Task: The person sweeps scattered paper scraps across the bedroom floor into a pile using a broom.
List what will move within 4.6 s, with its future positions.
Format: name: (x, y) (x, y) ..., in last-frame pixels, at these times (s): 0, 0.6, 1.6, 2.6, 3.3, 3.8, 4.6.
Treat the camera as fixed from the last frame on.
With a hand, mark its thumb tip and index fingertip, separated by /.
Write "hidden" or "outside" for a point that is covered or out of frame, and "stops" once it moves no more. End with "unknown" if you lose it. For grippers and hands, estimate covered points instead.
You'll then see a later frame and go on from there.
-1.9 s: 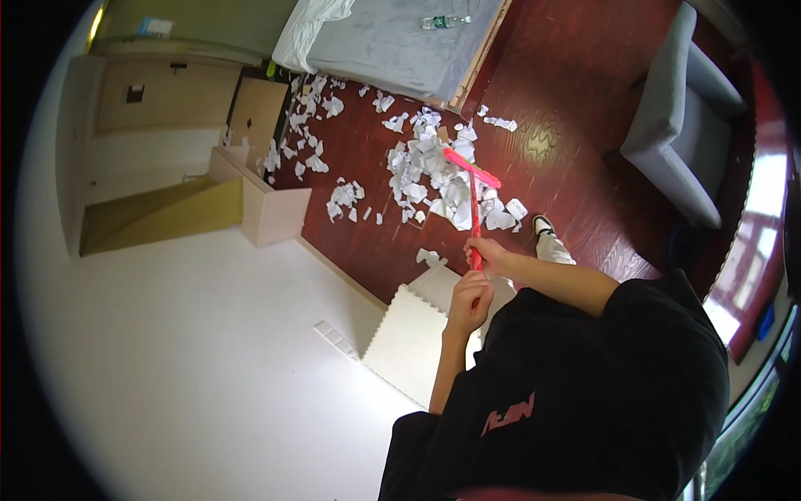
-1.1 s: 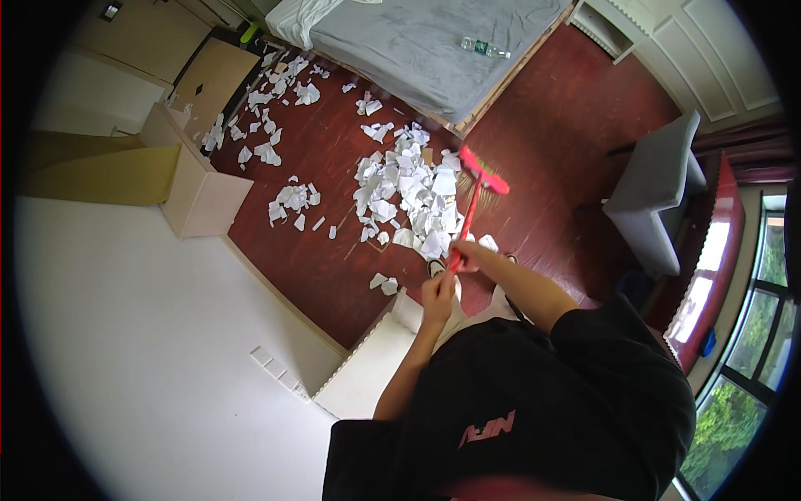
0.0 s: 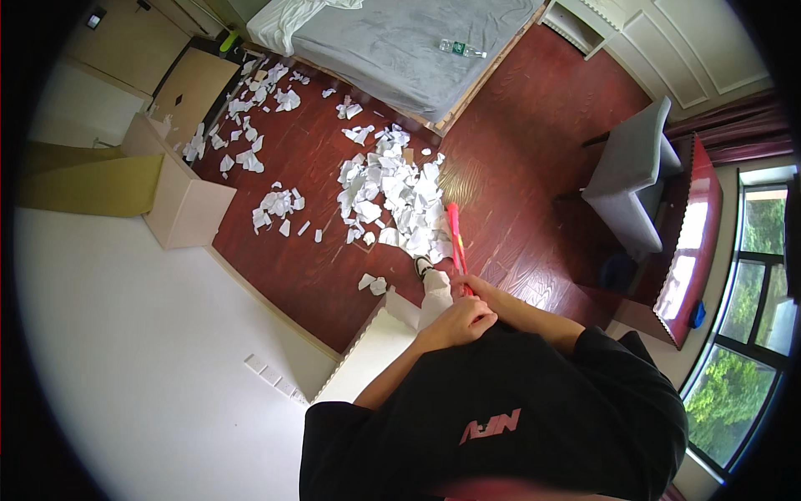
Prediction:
red broom: (458, 250) (521, 267) (582, 301) (412, 193) (457, 172) (405, 134) (438, 233)
pile of white paper scraps: (394, 194) (394, 194) (394, 194) (367, 190) (357, 182) stops
left hand: (494, 318)/(484, 322) (557, 355)/(547, 352) (582, 332)/(570, 338) (483, 251)/(469, 257) (429, 192)/(427, 209) (492, 172)/(483, 167) (485, 215)/(450, 203)
right hand: (447, 281)/(460, 286) (503, 285)/(509, 295) (544, 299)/(547, 304) (422, 214)/(433, 218) (426, 198)/(430, 199) (416, 175)/(418, 178) (474, 210)/(473, 200)

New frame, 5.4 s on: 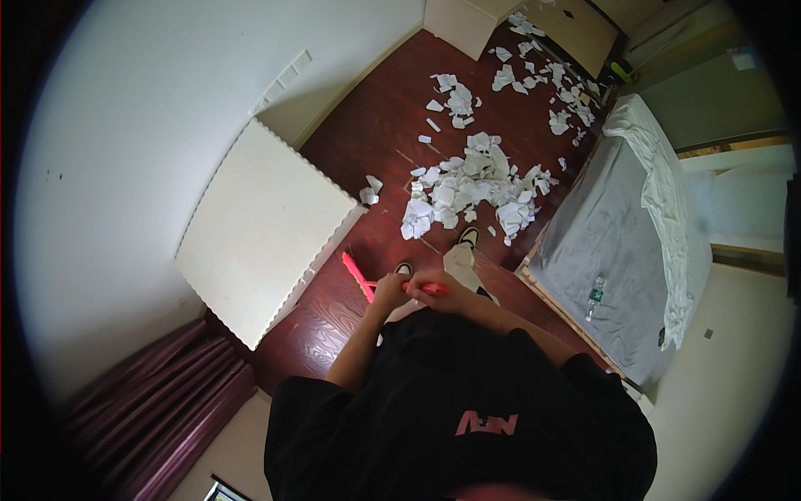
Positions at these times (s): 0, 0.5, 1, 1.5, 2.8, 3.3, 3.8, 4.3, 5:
red broom: (373, 284) (486, 183) (437, 156) (456, 143) (424, 356) (396, 356) (455, 276) (450, 249) (491, 153)
pile of white paper scraps: (473, 185) (487, 181) (494, 182) (494, 182) (494, 182) (494, 182) (525, 214) (530, 161) (547, 107)
left hand: (415, 289)/(413, 283) (480, 217)/(478, 211) (453, 194)/(451, 186) (464, 182)/(467, 174) (387, 358)/(392, 358) (351, 370)/(358, 372) (428, 299)/(434, 295) (426, 311)/(421, 305) (461, 181)/(480, 168)
right hand: (412, 296)/(415, 295) (493, 229)/(503, 226) (488, 191)/(487, 187) (456, 170)/(465, 167) (365, 413)/(385, 404) (331, 425)/(342, 417) (397, 338)/(407, 329) (399, 334)/(411, 321) (448, 206)/(448, 203)

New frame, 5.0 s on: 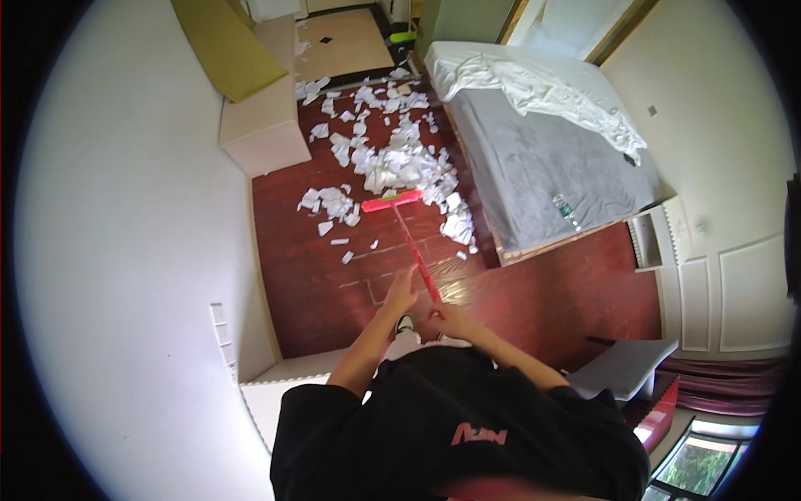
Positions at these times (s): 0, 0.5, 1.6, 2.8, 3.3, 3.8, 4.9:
red broom: (416, 252) (357, 307) (348, 109) (350, 124) (446, 279) (461, 355) (456, 150)
pile of white paper scraps: (411, 169) (405, 160) (405, 160) (405, 160) (405, 160) (405, 160) (432, 130)
left hand: (416, 285)/(418, 264) (397, 303)/(389, 300) (373, 134)/(367, 139) (356, 156)/(356, 150) (411, 279)/(416, 280) (462, 348)/(466, 347) (437, 125)/(428, 130)
right hand: (434, 319)/(431, 316) (407, 307)/(400, 298) (370, 133)/(379, 124) (310, 178)/(314, 176) (406, 244)/(411, 247) (451, 352)/(444, 347) (418, 154)/(418, 154)

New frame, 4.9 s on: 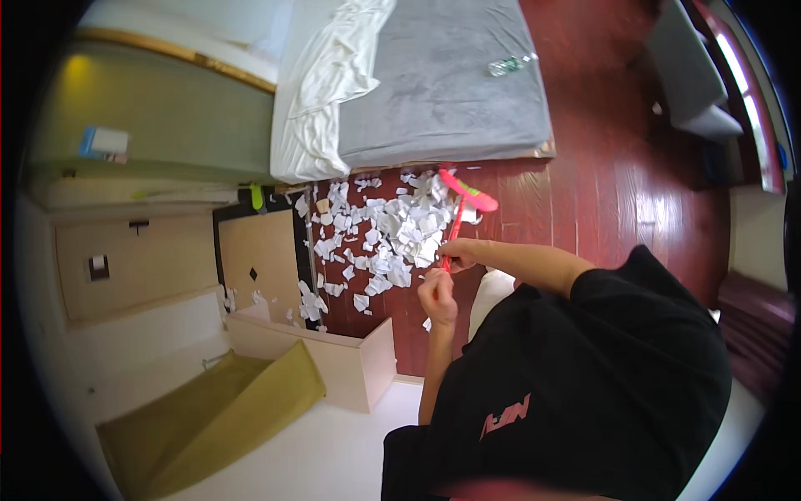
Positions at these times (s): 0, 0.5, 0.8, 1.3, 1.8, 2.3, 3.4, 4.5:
red broom: (456, 228) (406, 239) (471, 238) (463, 247) (558, 221) (532, 237) (415, 228) (362, 229)
pile of white paper scraps: (407, 225) (362, 241) (362, 241) (383, 231) stops
left hand: (443, 277)/(449, 291) (442, 267)/(444, 282) (394, 279)/(415, 297) (528, 280)/(523, 295) (530, 289)/(546, 299) (524, 274)/(529, 283) (404, 284)/(409, 294) (325, 282)/(342, 288)
right hand: (441, 257)/(442, 258) (429, 246)/(435, 249) (449, 254)/(449, 258) (473, 271)/(477, 274) (532, 251)/(535, 257) (520, 255)/(523, 258) (424, 257)/(426, 262) (374, 252)/(376, 256)

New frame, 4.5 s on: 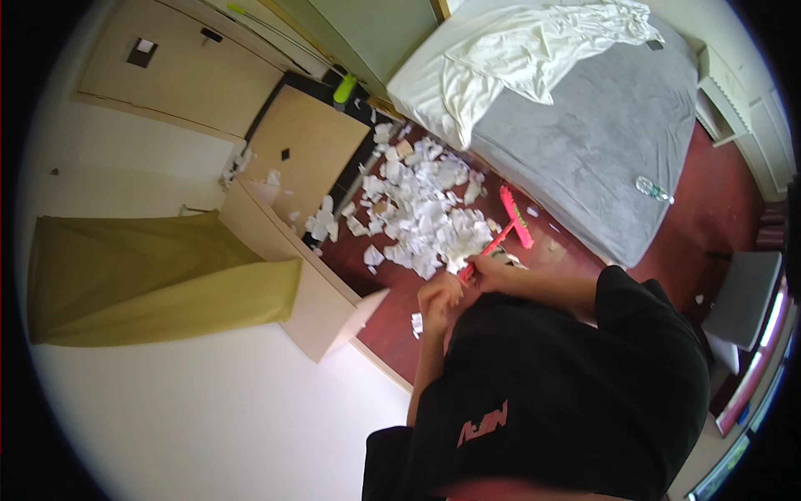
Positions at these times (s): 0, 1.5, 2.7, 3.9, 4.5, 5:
red broom: (493, 244) (581, 389) (485, 382) (453, 280) (446, 276) (436, 377)
pile of white paper scraps: (425, 207) (425, 207) (425, 207) (398, 235) (359, 241) (379, 203)
left hand: (453, 291)/(457, 302) (559, 420)/(550, 423) (473, 419)/(468, 417) (459, 334)/(455, 339) (468, 313)/(464, 296) (477, 361)/(470, 352)
right hand: (465, 257)/(466, 263) (560, 367)/(557, 370) (477, 379)/(474, 382) (447, 295)/(452, 298) (468, 296)/(472, 299) (462, 373)/(461, 369)

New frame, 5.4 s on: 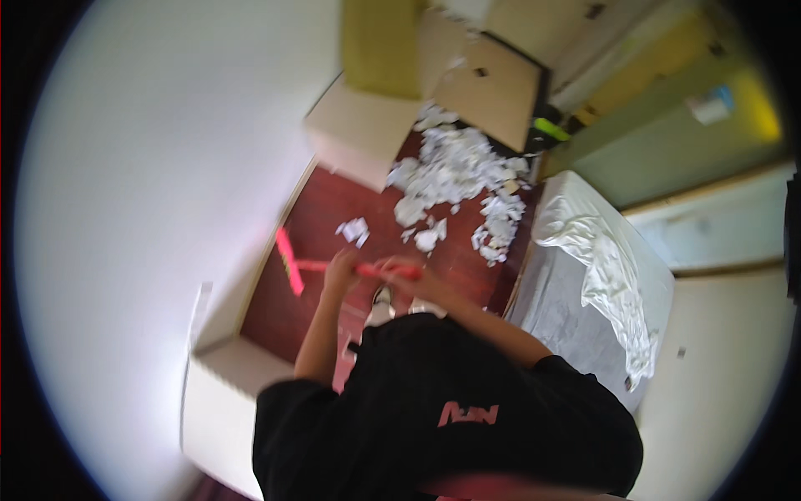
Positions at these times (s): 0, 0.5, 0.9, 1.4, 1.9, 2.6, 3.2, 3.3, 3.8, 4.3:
red broom: (325, 266) (395, 245) (478, 231) (531, 169) (491, 167) (494, 109) (536, 159) (537, 184) (539, 283) (545, 297)
pile of white paper scraps: (456, 169) (456, 169) (456, 169) (561, 140) (542, 124) (533, 87) (466, 184) stops
left hand: (362, 266)/(359, 261) (430, 265)/(423, 261) (485, 236)/(480, 234) (524, 201)/(518, 195) (499, 194)/(490, 191) (493, 136)/(491, 131) (507, 169)/(512, 162) (494, 174)/(502, 168) (511, 270)/(521, 272) (535, 281)/(533, 274)
right hand: (387, 279)/(385, 273) (455, 259)/(453, 254) (522, 227)/(517, 221) (558, 212)/(563, 208) (537, 180)/(540, 181) (497, 130)/(500, 126) (521, 130)/(520, 131) (520, 148)/(521, 151) (531, 255)/(548, 249) (511, 286)/(504, 273)

